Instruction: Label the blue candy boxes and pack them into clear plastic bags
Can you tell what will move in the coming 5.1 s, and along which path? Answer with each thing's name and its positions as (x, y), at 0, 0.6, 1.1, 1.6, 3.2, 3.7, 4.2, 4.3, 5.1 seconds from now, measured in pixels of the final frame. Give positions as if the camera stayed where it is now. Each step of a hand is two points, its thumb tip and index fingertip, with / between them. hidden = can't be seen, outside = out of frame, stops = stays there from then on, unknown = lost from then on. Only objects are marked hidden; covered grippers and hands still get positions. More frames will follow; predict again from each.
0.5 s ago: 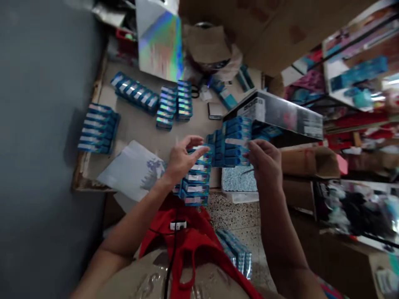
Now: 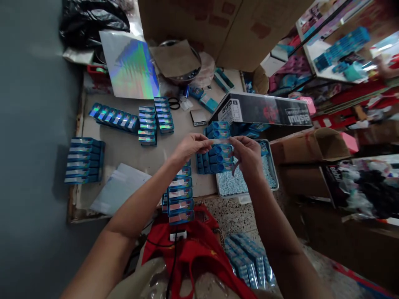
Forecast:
holographic sticker sheet: (118, 188) (118, 188) (118, 188) (118, 188) (118, 188) (118, 188) (118, 188) (118, 188) (125, 200)
bundle of blue candy boxes: (180, 193) (180, 193) (180, 193) (180, 193) (175, 198) (157, 151) (141, 110) (144, 118) (144, 118)
bundle of blue candy boxes: (166, 201) hidden hidden hidden (159, 191) (152, 160) (145, 132) (146, 138) (146, 138)
holographic sticker strip: (221, 141) (214, 124) (218, 129) stops
holographic sticker strip: hidden hidden hidden (220, 128) (220, 138) stops
left hand: (218, 139)/(211, 144) (209, 124)/(206, 126) (209, 124)/(205, 125) (218, 132)/(214, 134) (169, 178)/(167, 175) unknown
right hand: (229, 137)/(230, 142) (221, 122)/(222, 124) (229, 114)/(237, 119) (226, 114)/(235, 118) unknown

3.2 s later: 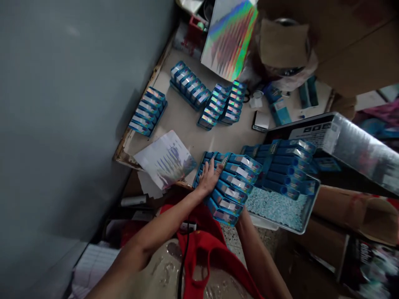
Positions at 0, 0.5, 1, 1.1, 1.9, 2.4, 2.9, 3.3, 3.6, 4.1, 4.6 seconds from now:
holographic sticker sheet: (164, 159) (164, 159) (164, 159) (164, 159) (167, 160) (172, 161) (174, 157) stops
bundle of blue candy boxes: (232, 188) (237, 134) (242, 79) (236, 91) stops
bundle of blue candy boxes: (204, 170) (211, 137) (218, 105) (214, 113) stops

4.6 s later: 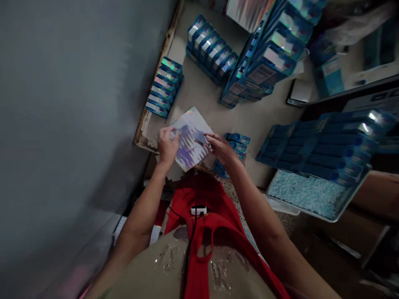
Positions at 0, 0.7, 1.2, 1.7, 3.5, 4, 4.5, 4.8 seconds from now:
left hand: (180, 134)/(177, 129) (235, 133)/(234, 134) (233, 133)/(233, 133) (208, 132)/(206, 130) (228, 146)/(225, 149) (229, 139)/(228, 141) (227, 143)/(225, 143) (233, 155)/(227, 156)
right hand: (206, 137)/(203, 136) (246, 132)/(251, 133) (242, 135)/(252, 133) (248, 141)/(253, 136) unknown

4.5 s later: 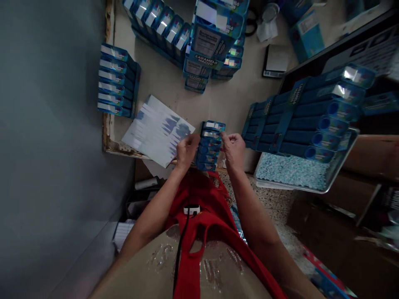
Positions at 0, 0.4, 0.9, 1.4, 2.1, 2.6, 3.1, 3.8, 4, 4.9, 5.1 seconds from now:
holographic sticker sheet: (157, 130) (157, 130) (157, 130) (159, 134) (165, 136) (163, 139) (161, 135) stops
holographic sticker strip: hidden hidden hidden hidden hidden (164, 143) (188, 158) (204, 151) (204, 150) (207, 151) (207, 151)
holographic sticker strip: hidden hidden hidden hidden hidden hidden (192, 173) (207, 163) (207, 163) (209, 167) (209, 169)
left hand: (199, 137)/(199, 136) (206, 149)/(202, 151) (202, 140)/(199, 144) (162, 132)/(156, 130) (139, 134)/(141, 135) (136, 135)/(138, 133) (182, 155)/(181, 155) (198, 149)/(196, 151) (199, 148)/(197, 151) (204, 162)/(203, 166) (207, 168)/(201, 168)

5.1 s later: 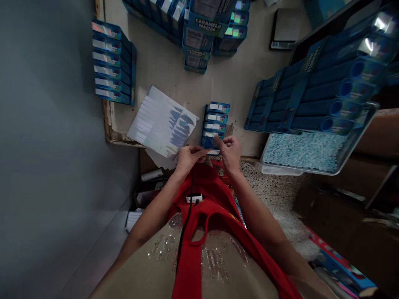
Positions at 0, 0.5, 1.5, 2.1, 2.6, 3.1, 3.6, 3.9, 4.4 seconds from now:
holographic sticker sheet: (162, 122) (162, 122) (166, 130) (167, 132) (164, 126) stops
holographic sticker strip: (213, 152) (207, 143) hidden hidden hidden (209, 142) stops
holographic sticker strip: hidden hidden hidden hidden (173, 125) (194, 153) (206, 153) (204, 152) (208, 149)
left hand: (211, 150)/(204, 152) (202, 141)/(199, 144) (150, 104)/(151, 103) (148, 106)/(151, 107) (152, 108)/(155, 108) (189, 149)/(187, 152) (201, 151)/(200, 152) (201, 150)/(198, 151) (199, 141)/(194, 145)
right hand: (215, 138)/(223, 143) (213, 139)/(223, 137) (170, 109)/(165, 107) (162, 111)/(158, 112) (177, 127)/(184, 131) (198, 154)/(202, 158) (214, 150)/(215, 156) (213, 149)/(214, 155) (232, 137)/(235, 146)

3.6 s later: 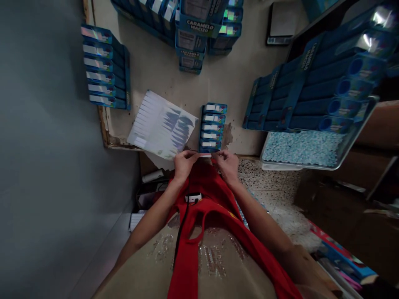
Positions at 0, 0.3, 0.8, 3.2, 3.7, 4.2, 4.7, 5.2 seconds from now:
holographic sticker sheet: (163, 125) (163, 125) (163, 125) (159, 133) (164, 135) (168, 141) (164, 137) (159, 131)
left hand: (200, 153)/(199, 154) (200, 152)/(198, 153) (198, 143)/(193, 147) (140, 149)/(130, 153) (152, 152)/(144, 154) (144, 155)/(140, 143) (140, 144)/(132, 135) (124, 135)/(122, 135)
right hand: (213, 152)/(214, 157) (212, 151)/(213, 156) (231, 139)/(234, 147) (181, 118)/(179, 110) (170, 116)/(171, 103) (177, 122)/(172, 112) (179, 122)/(180, 112) (173, 109)/(173, 110)

